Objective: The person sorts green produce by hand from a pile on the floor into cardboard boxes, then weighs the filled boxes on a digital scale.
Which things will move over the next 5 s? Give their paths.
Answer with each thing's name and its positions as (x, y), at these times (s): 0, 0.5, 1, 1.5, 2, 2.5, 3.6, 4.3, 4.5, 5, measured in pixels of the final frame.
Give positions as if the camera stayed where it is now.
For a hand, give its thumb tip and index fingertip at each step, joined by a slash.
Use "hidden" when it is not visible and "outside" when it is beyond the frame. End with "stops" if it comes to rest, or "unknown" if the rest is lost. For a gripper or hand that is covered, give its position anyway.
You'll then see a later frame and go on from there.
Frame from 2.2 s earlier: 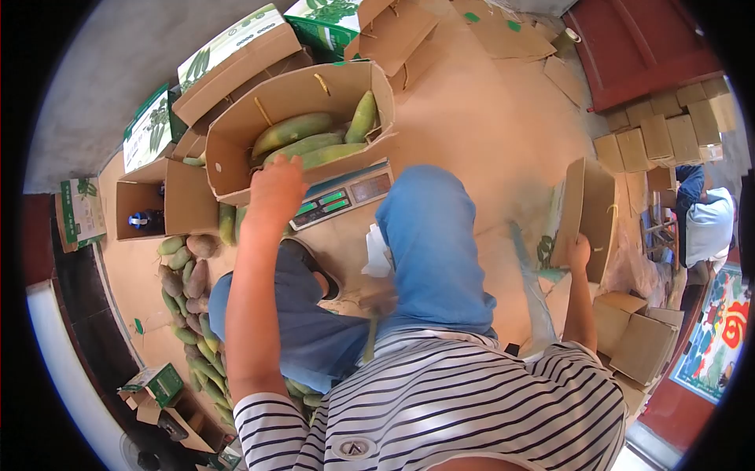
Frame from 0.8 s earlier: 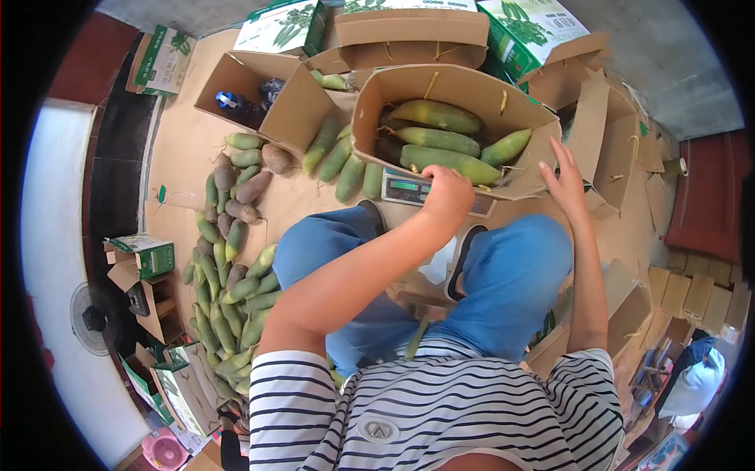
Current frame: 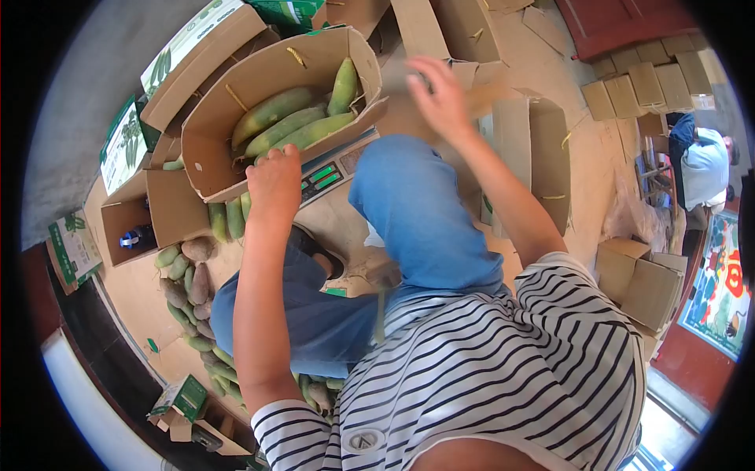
cardboard produce box with yellow handles: (283, 114) (283, 108) (285, 106) (284, 105) (284, 107) (285, 105) (279, 109) (269, 116) (271, 116) (342, 107)
cardboard produce box with yellow handles: (448, 32) (448, 32) (448, 32) (448, 32) (448, 32) (448, 32) (433, 21) (416, 11) stops
cardboard produce box with yellow handles: (528, 162) (530, 167) (553, 76) (515, 41) (513, 39) (503, 25) (505, 32) stops
left hand: (291, 175)/(283, 158) (287, 173)/(287, 159) (281, 169)/(284, 160) (284, 168)/(287, 162) (285, 169)/(286, 162) (285, 167)/(287, 162) (283, 169)/(287, 159) (269, 177)/(270, 167) (271, 180)/(274, 170) (325, 162)/(331, 155)
right hand: (413, 81)/(412, 66) (515, 190)/(522, 183) (548, 88)/(552, 85) (489, 48)/(519, 42) (520, 72)/(525, 65) (491, 49)/(493, 46) (445, 48)/(440, 40) (273, 63)/(268, 48) (272, 70)/(275, 58) (369, 52)/(374, 40)

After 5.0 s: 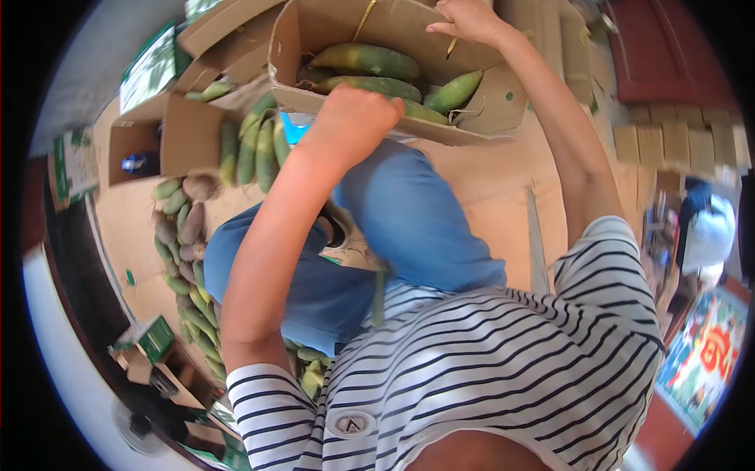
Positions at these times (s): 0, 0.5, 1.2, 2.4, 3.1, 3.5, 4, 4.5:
cardboard produce box with yellow handles: (399, 73) (545, 225) (554, 249) stops
cardboard produce box with yellow handles: (539, 45) (539, 45) (539, 45) (497, 99) (318, 49) (283, 90) (265, 122) (282, 105)
left hand: (373, 119)/(381, 113) (551, 214)/(552, 211) (394, 123)/(386, 111) (370, 132)/(366, 122) (372, 141)/(373, 133) (371, 150)/(371, 134) (369, 145)/(361, 123) (366, 142)/(360, 127)
right hand: (438, 29)/(445, 20) (567, 235)/(571, 235) (599, 168)/(601, 154) (473, 126)/(484, 117) (395, 86)/(396, 67) (338, 93)/(328, 71) (306, 97)/(310, 80) (315, 85)/(329, 81)

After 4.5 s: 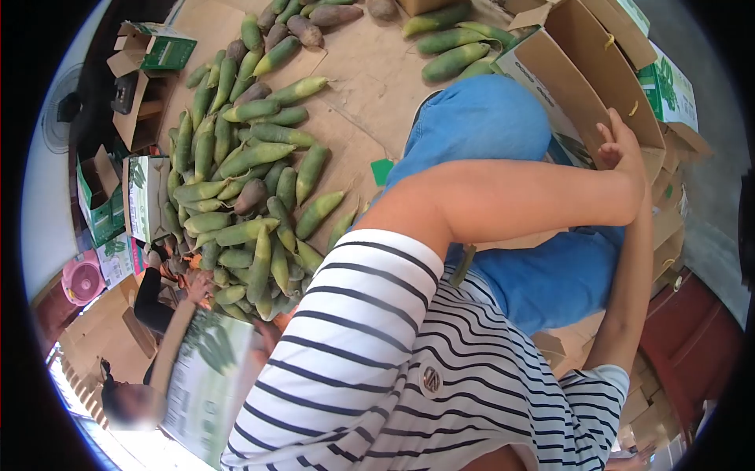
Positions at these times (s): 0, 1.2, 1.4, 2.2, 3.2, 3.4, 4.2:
cardboard produce box with yellow handles: (584, 88) (593, 100) (590, 101) (574, 90) (602, 118) (594, 120) (602, 105)
large green radish with a pale end: hidden (335, 163) (350, 129) (456, 38) stops
tapered green radish: (257, 157) (257, 157) (257, 157) (257, 157) hidden hidden (359, 116)
left hand: (594, 178)/(595, 165) (338, 178)/(324, 164) (365, 143)/(349, 130) (284, 153)/(284, 146) (302, 147)/(299, 124) (308, 142)/(304, 122) (354, 113)/(339, 97)
right hand: (612, 117)/(605, 119) (602, 125)/(606, 116) (601, 124)/(604, 112) (599, 120)/(598, 110) (672, 180)/(675, 170) (668, 263)/(667, 258) (603, 144)/(611, 134)

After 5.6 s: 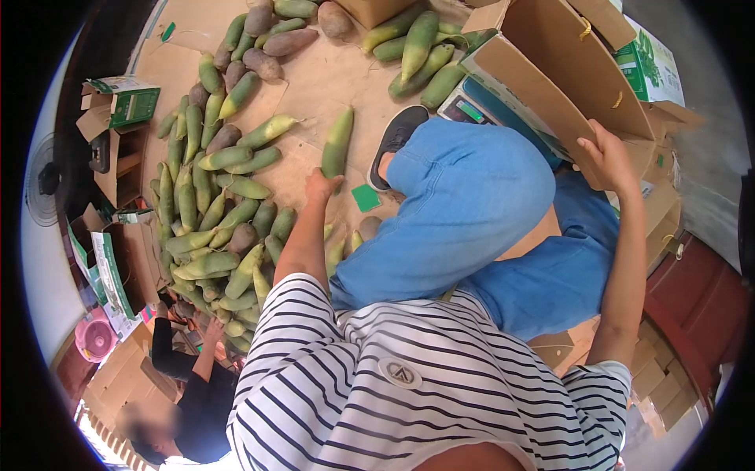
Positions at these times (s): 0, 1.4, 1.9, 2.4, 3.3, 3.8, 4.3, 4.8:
cardboard produce box with yellow handles: (560, 82) (551, 93) (545, 92) (567, 101) (568, 111) (571, 104) (590, 98) (593, 98)
tapered green radish: (339, 141) hidden hidden hidden (557, 69) stops
dark green radish: hidden (276, 261) (280, 265) (321, 187) hidden hidden hidden hidden
long green radish with a thin root: (311, 246) (311, 246) (311, 246) hidden hidden (325, 235) (339, 110) (549, 56)
left hand: (339, 178)/(318, 171) (341, 222)/(335, 209) (285, 246)/(273, 237) (327, 192)/(310, 178) (324, 236)/(316, 225) (329, 246)/(319, 233) (348, 118)/(329, 101) (533, 35)/(522, 23)

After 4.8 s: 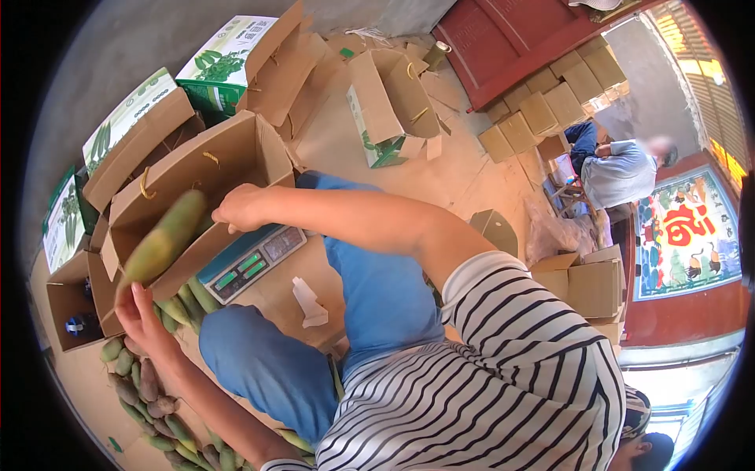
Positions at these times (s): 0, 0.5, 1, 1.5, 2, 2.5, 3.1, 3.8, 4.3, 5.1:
cardboard produce box with yellow handles: (198, 203) (199, 204) (193, 208) (195, 209) (192, 211) (196, 208) (200, 231) (192, 226) (190, 218) (185, 219)
long green radish with a thin root: (165, 235) (193, 229) stops
long yellowish-green radish: hidden hidden hidden hidden (245, 394) (117, 293) (203, 203) stops
green radish: hidden hidden hidden hidden hidden hidden (219, 387) (225, 382) (157, 309) (238, 163)
left hand: (134, 290)/(130, 283) (267, 429)/(255, 431) (294, 436)/(275, 439) (304, 430)/(292, 429) (246, 393)/(230, 402) (119, 328)/(108, 320) (235, 407)/(227, 411) (246, 384)/(247, 392) (179, 370)/(165, 363) (200, 312)/(194, 310)
right hand: (233, 236)/(229, 223) (230, 232)/(222, 221) (230, 232)/(225, 220) (230, 231)/(224, 218) (228, 232)/(223, 219) (230, 231)/(221, 217) stops

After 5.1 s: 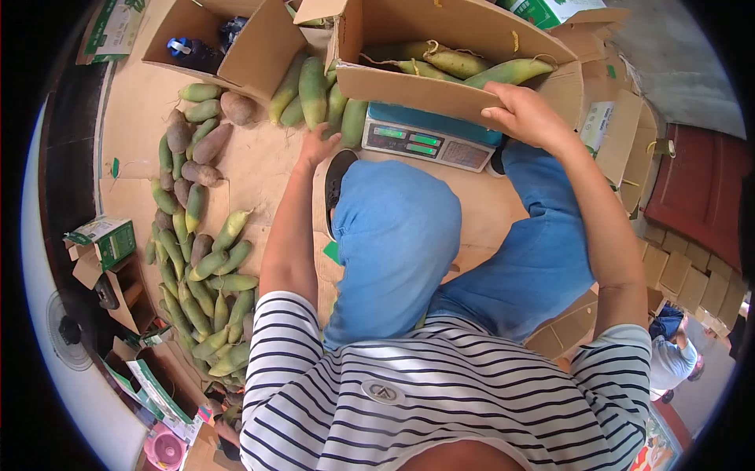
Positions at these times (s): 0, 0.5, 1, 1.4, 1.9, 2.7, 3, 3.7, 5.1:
cardboard produce box with yellow handles: (454, 61) (460, 72) (464, 84) (473, 75) (476, 68) (478, 108) (474, 104) (462, 80) (451, 72)
large green radish with a pale end: (313, 92) (303, 120) (295, 189) (271, 96) (434, 48) stops
left hand: (336, 134)/(329, 127) (308, 161)/(310, 156) (282, 227)/(285, 219) (262, 254)/(262, 222) (527, 283)/(542, 245) (463, 304)/(458, 288) (478, 330)/(472, 312) (504, 300)/(496, 285) (308, 289)/(292, 283)
right hand: (489, 111)/(488, 93) (488, 112)/(489, 92) (493, 112)/(488, 88) (491, 116)/(489, 93) (493, 115)/(492, 91) (518, 87)/(521, 81) (505, 119)/(510, 96) (492, 109)/(494, 82) (490, 106)/(494, 81)

